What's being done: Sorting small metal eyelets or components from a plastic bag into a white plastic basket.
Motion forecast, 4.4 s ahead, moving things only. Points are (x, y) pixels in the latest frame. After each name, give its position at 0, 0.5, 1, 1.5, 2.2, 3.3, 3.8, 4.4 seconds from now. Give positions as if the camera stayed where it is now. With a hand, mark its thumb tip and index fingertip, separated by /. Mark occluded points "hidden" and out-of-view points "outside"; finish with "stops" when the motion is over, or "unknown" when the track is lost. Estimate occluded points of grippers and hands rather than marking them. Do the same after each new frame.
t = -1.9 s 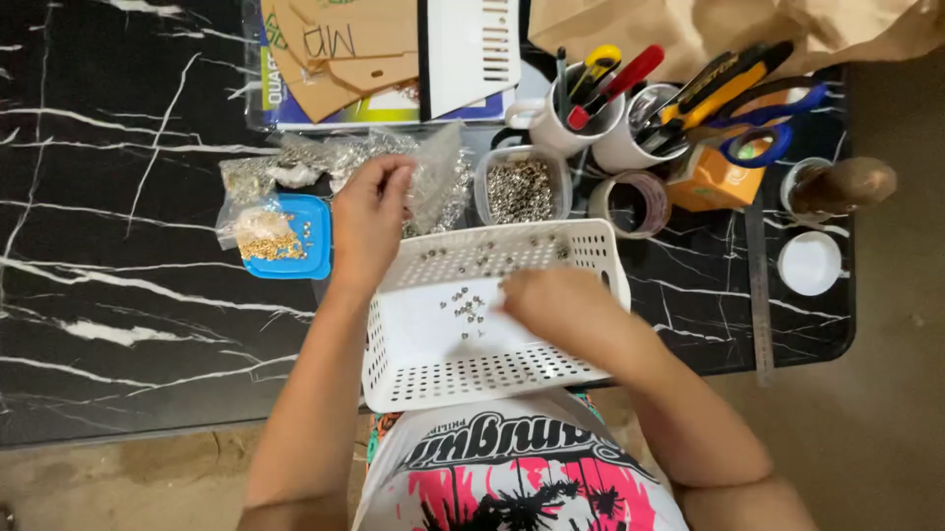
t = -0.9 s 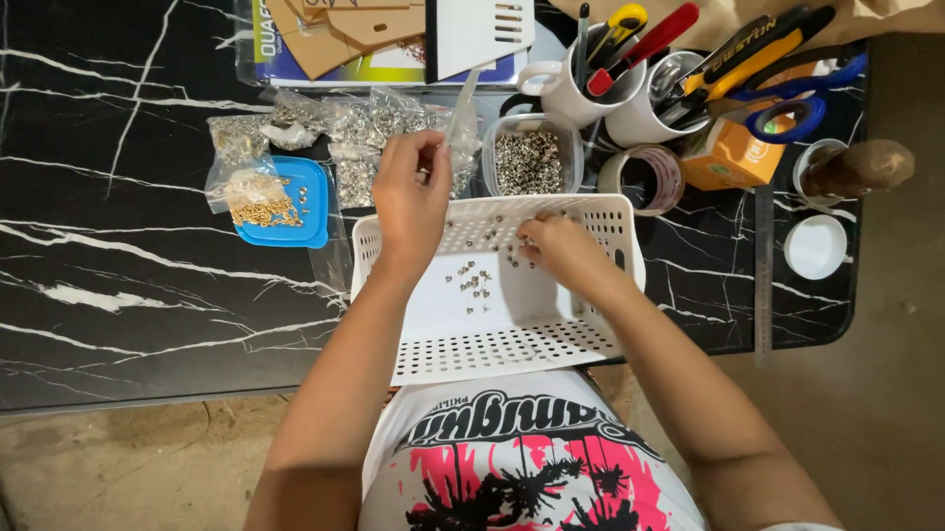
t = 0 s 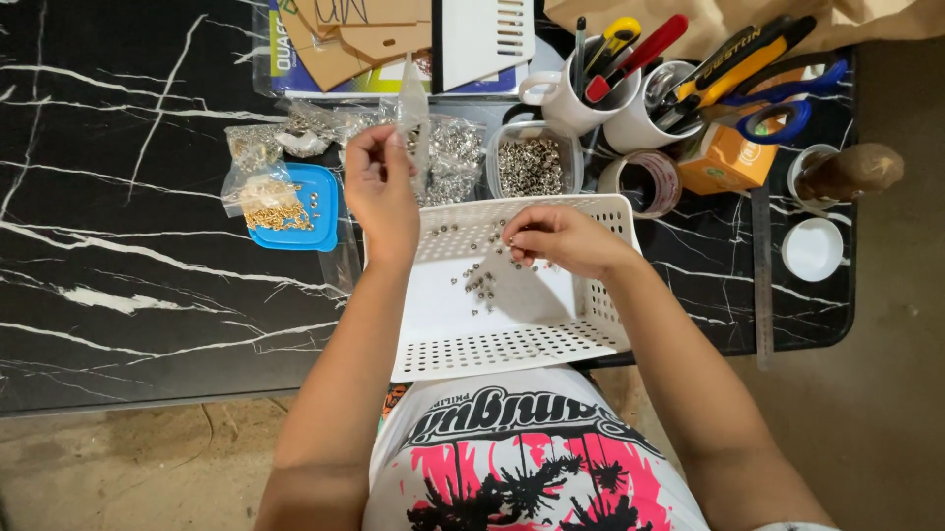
small clear plastic bag of metal parts: (413, 128) (299, 148) (326, 188) (361, 202) stops
small silver metal piece: (505, 242) (533, 232) (574, 170) (581, 142) (583, 141) (590, 151) (595, 154) hidden
left hand: (397, 140)/(394, 131) (269, 163)/(267, 158) (298, 203)/(288, 189) (416, 229)/(408, 201) (481, 198)/(483, 185) (487, 202)/(491, 191) (491, 202)/(495, 190) (497, 211)/(501, 192)
right hand: (516, 243)/(506, 241) (541, 225)/(531, 226) (579, 166)/(572, 163) (587, 139)/(581, 131) (592, 137)/(590, 127) (599, 154)/(600, 142) (604, 152)/(598, 150) (516, 239)/(510, 229)

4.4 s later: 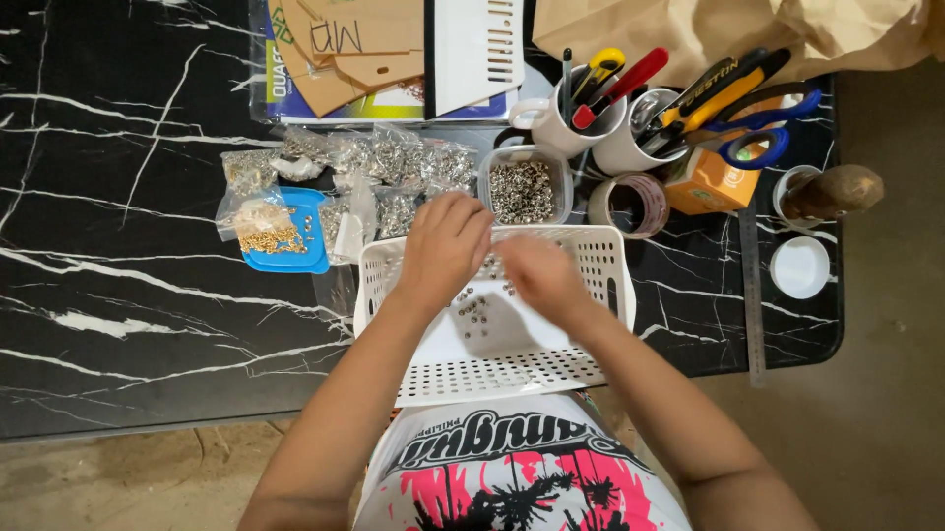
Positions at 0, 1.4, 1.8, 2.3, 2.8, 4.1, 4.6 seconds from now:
small silver metal piece: hidden hidden hidden hidden hidden (561, 239) (563, 214)
left hand: (486, 233)/(488, 215) (518, 296)/(539, 281) (513, 306)/(519, 298) (517, 283)/(521, 282) (518, 268)/(518, 262) (517, 266)/(519, 261) (506, 251)/(510, 249)
right hand: (505, 260)/(499, 250) (588, 182)/(585, 172) (572, 172)/(570, 163) (544, 250)/(549, 246) (544, 266)/(548, 263) (567, 232)/(561, 244) (576, 206)/(564, 217)

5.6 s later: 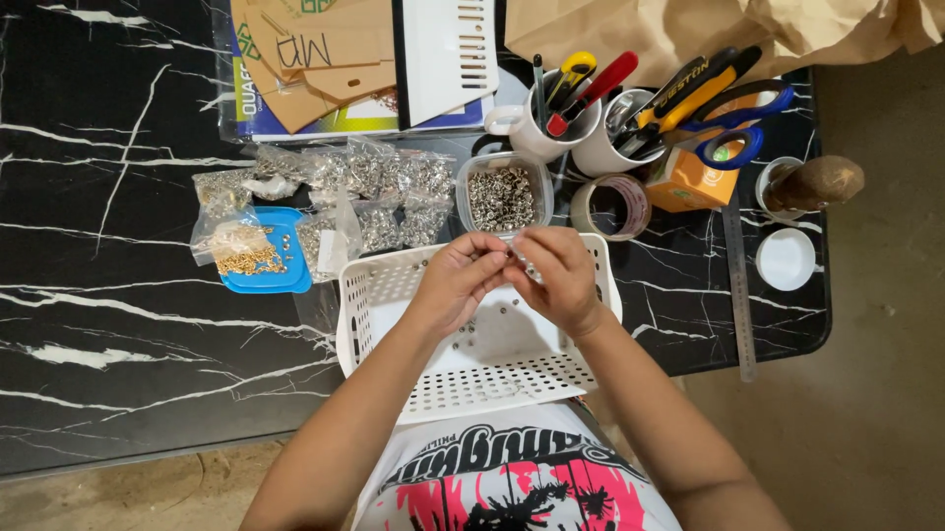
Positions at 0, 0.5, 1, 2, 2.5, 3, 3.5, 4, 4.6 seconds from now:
clear square tub of silver metal parts: (503, 195) (503, 195) (503, 195) (499, 189) (510, 172) (505, 188) (496, 195) stops
left hand: (496, 256)/(499, 248) (475, 269)/(503, 224) (474, 242)/(498, 218) (466, 237)/(493, 221) (472, 247)/(495, 217) (476, 242)/(502, 240) (471, 236)/(509, 239) (479, 241)/(507, 229) (458, 230)/(497, 214)
right hand: (502, 265)/(518, 241) (548, 224)/(540, 221) (552, 212)/(549, 201) (532, 199)/(551, 188) (551, 176)/(553, 185) (537, 185)/(546, 196) (526, 215)/(519, 197) (521, 207)/(525, 199) (508, 261)/(510, 246)

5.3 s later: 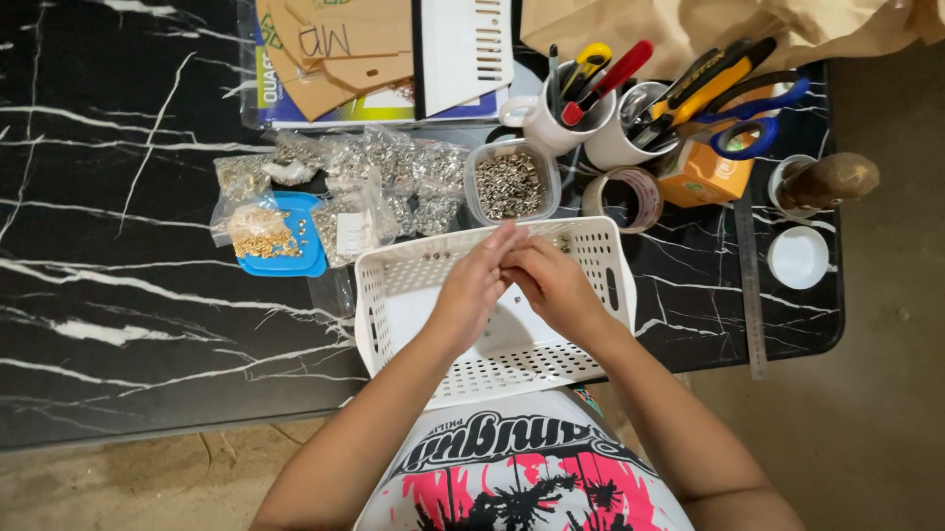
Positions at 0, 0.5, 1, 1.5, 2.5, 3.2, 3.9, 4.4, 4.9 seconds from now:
small clear plastic bag of metal parts: (354, 226) (354, 226) (354, 226) (371, 221) (318, 217) (422, 194) (440, 190) (427, 197) (358, 211)
left hand: (487, 239)/(512, 222) (510, 268)/(521, 260) (481, 262)/(494, 254) (398, 236)/(358, 217) (287, 227)/(283, 213) (415, 233)/(408, 219) (427, 226)/(426, 213) (397, 213)/(401, 201) (334, 222)/(331, 212)
right hand: (507, 274)/(505, 261) (527, 266)/(525, 261) (490, 268)/(487, 256) (501, 233)/(498, 225) (492, 242)/(489, 234) (430, 258)/(416, 244) (429, 250)/(433, 242) (436, 252)/(426, 234) (474, 305)/(469, 297)

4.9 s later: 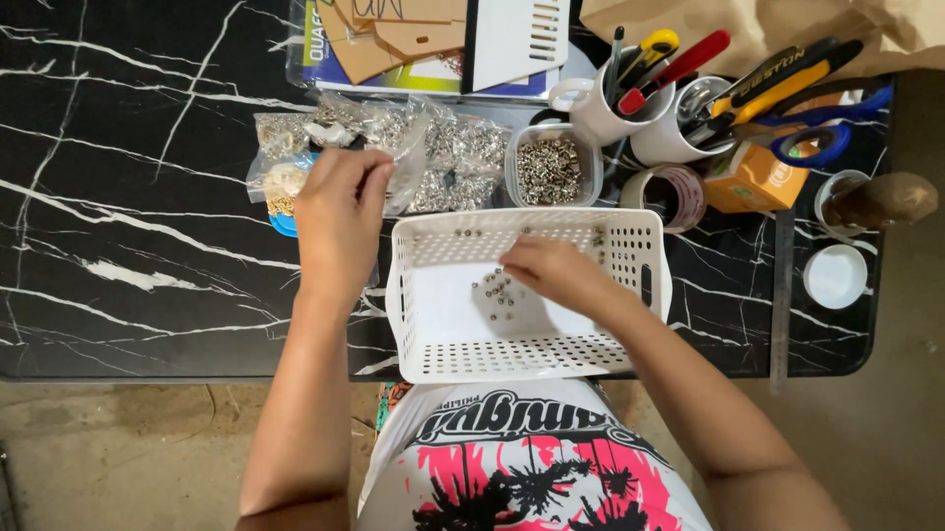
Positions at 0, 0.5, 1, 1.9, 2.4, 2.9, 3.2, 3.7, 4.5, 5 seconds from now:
small clear plastic bag of metal parts: (405, 162) (396, 167) (409, 184) stops
left hand: (386, 168)/(384, 158) (415, 192)/(403, 177) (485, 241)/(481, 233) (537, 246)/(533, 239) (527, 255)/(533, 242) (521, 246)/(528, 234) (528, 249)/(535, 240) (531, 255)/(530, 253) (568, 250)/(576, 244) (570, 242)/(579, 237)
right hand: (507, 274)/(503, 266) (508, 278)/(499, 268) (557, 211)/(551, 198) (561, 225)/(562, 220) (556, 242)/(553, 236) (573, 257)/(575, 253) (567, 257)/(566, 255) (556, 260)/(555, 264) (612, 162)/(605, 155) (637, 149)/(627, 169)

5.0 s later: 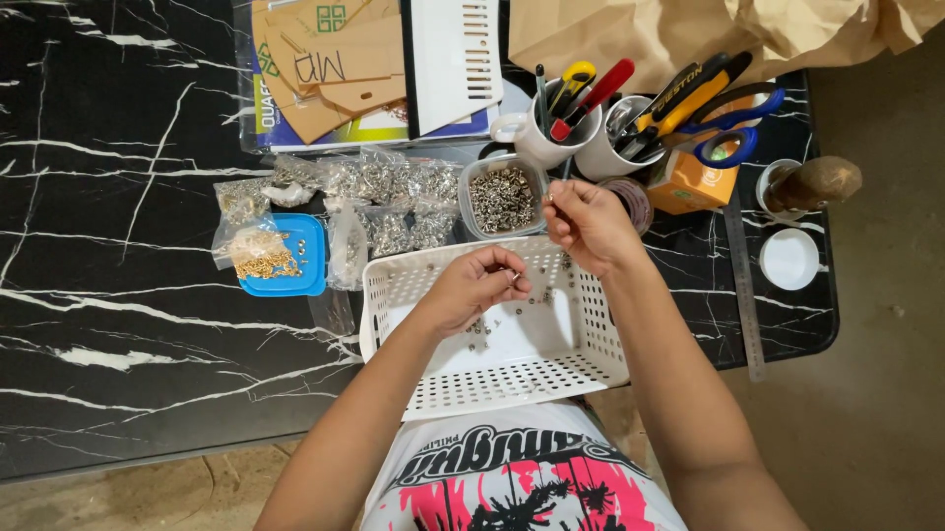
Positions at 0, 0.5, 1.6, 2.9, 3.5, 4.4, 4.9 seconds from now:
left hand: (511, 276)/(520, 269) (509, 268)/(523, 257) (452, 223)/(510, 223) (498, 278)/(500, 270) (492, 274)/(490, 265) (517, 235)/(529, 210) (587, 351)/(591, 303)
right hand: (557, 182)/(553, 201) (553, 168)/(546, 184) (502, 264)/(499, 247) (518, 192)/(521, 183) (583, 212)/(582, 205) (574, 219)/(575, 212) (575, 219)/(575, 212)

